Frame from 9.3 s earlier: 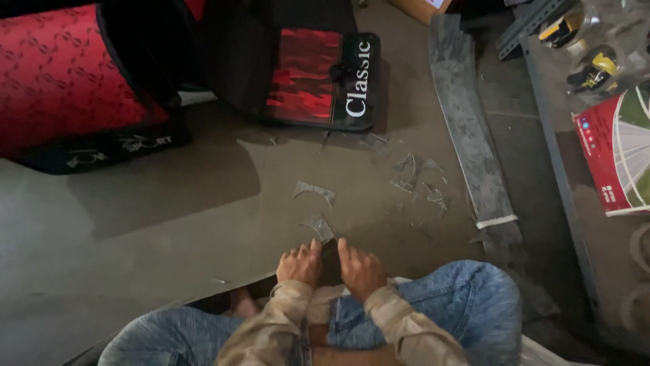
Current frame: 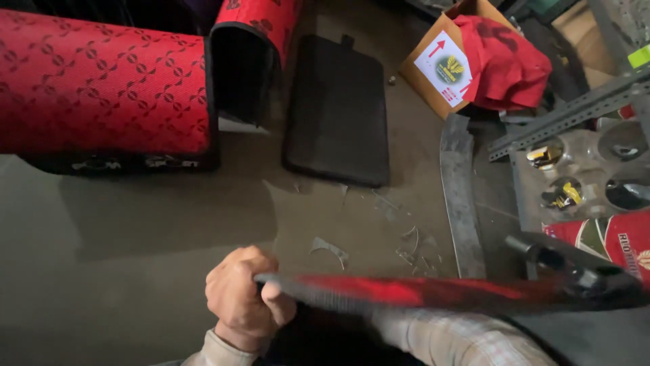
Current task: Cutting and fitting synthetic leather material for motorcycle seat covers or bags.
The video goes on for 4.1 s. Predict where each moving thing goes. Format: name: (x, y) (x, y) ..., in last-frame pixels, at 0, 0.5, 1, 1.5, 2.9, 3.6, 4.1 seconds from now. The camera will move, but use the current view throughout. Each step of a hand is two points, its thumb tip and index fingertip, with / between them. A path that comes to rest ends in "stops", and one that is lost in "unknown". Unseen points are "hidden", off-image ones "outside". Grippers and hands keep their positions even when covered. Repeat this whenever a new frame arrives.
red camouflage Classic bag: (447, 295) (437, 312) (452, 269) (454, 321) (408, 304) (400, 308) (387, 289)
long grey plastic strip: hidden hidden (338, 351) (355, 334) (288, 319) (280, 321) (259, 304)
left hand: (280, 273)/(268, 275) (341, 294)/(319, 286) (333, 272)/(310, 275) outside/(337, 338) (231, 344)/(254, 287) (222, 355)/(245, 293) (205, 352)/(233, 278)

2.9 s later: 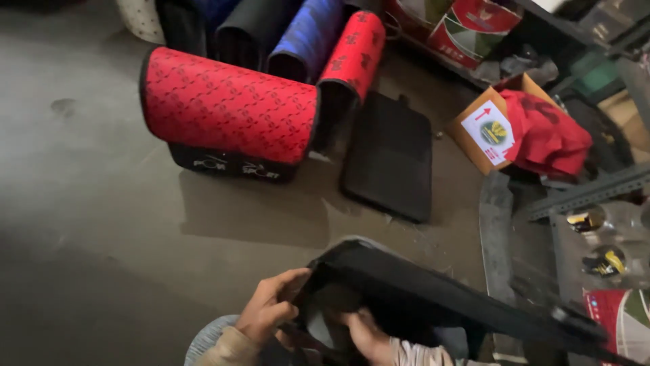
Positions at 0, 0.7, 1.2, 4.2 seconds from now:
red camouflage Classic bag: (437, 310) (429, 313) (419, 297) (328, 255)
long grey plastic strip: (330, 317) (321, 321) (304, 306) hidden
left hand: (292, 313)/(310, 276) (288, 316)/(305, 277) (282, 305)/(297, 263) (352, 247)/(347, 238)
right hand: (336, 309)/(331, 309) (331, 310)/(332, 313) (307, 311)/(309, 311) (330, 290)/(326, 290)

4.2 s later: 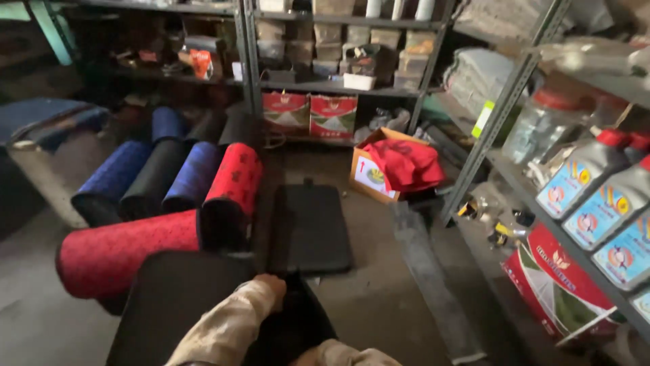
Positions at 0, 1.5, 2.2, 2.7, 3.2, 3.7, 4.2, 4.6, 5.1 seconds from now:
red camouflage Classic bag: (269, 320) (262, 327) (261, 329) (258, 336) (261, 341) (241, 348) outside (229, 362) (233, 346)
left hand: (277, 303)/(275, 297) (286, 285)/(284, 288) (262, 282)/(279, 272) (265, 289)/(280, 281) (276, 291)/(269, 279) (103, 309)/(67, 292) unknown
right hand: (295, 358)/(294, 360) (276, 351)/(300, 354) (287, 300)/(299, 316) (288, 299)/(290, 320) (279, 293)/(270, 298) outside/(311, 359) outside/(295, 332) (280, 358)/(279, 337) (275, 330)/(272, 309)

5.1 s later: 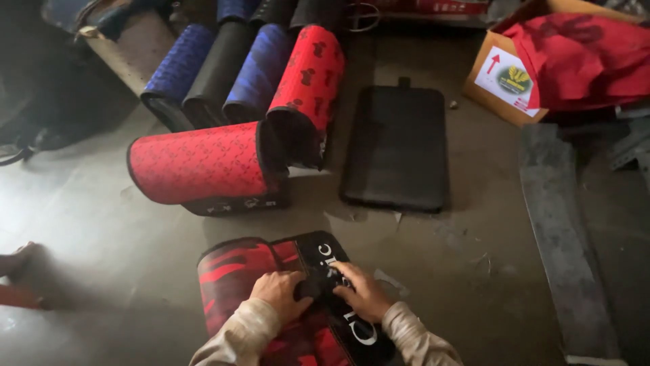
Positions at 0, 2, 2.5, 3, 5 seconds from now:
red camouflage Classic bag: (289, 303) (305, 296) (240, 227) (238, 228) (189, 213)
black Star Bags bag: (396, 147) (396, 147) (396, 147) (396, 147) (385, 120)
left hand: (308, 303)/(303, 280) (285, 326)/(213, 289) (219, 261)/(213, 178) (212, 247)/(219, 183) (355, 289)/(357, 283)
right hand: (335, 290)/(333, 266) (373, 283)/(372, 282) unknown

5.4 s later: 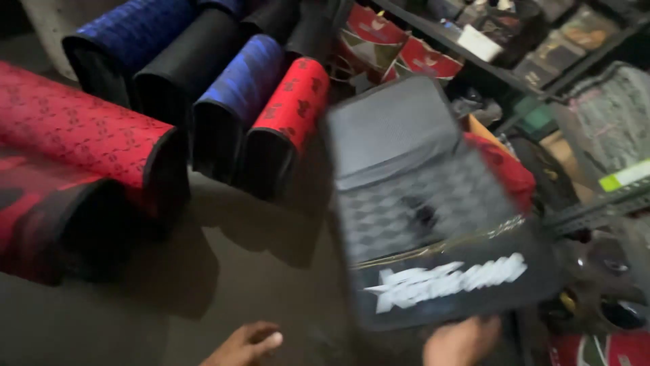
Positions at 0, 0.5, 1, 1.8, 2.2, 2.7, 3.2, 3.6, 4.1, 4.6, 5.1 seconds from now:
black Star Bags bag: (427, 208) (283, 252) (309, 269) (312, 241) (317, 250) stops
long grey plastic strip: (474, 305) (474, 305) (466, 304) (509, 292) (381, 238) (163, 170) outside outside outside outside outside
small curved grey template piece: hidden hidden hidden (333, 346) (334, 353) (335, 361) outside (352, 360) outside stops
left hand: (281, 338)/(273, 331) (211, 296)/(193, 297) (324, 344)/(279, 275) (297, 314)/(290, 263) (359, 311)/(354, 271) (288, 294)/(263, 279) (221, 363)/(197, 348) (226, 365)/(221, 345) outside/(316, 350) outside/(322, 349) outside/(328, 354)
right hand: (461, 304)/(456, 289) outside (450, 365)/outside (478, 339)/(533, 349) outside/(456, 347) outside/(345, 365) outside outside outside outside outside

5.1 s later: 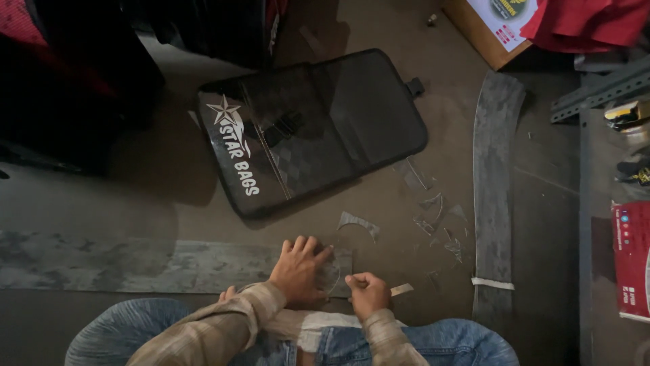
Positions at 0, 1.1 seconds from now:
yellow-handled cutter blade: (398, 291) (364, 267)
right hand: (348, 278)/(350, 281) (367, 264)/(364, 265)

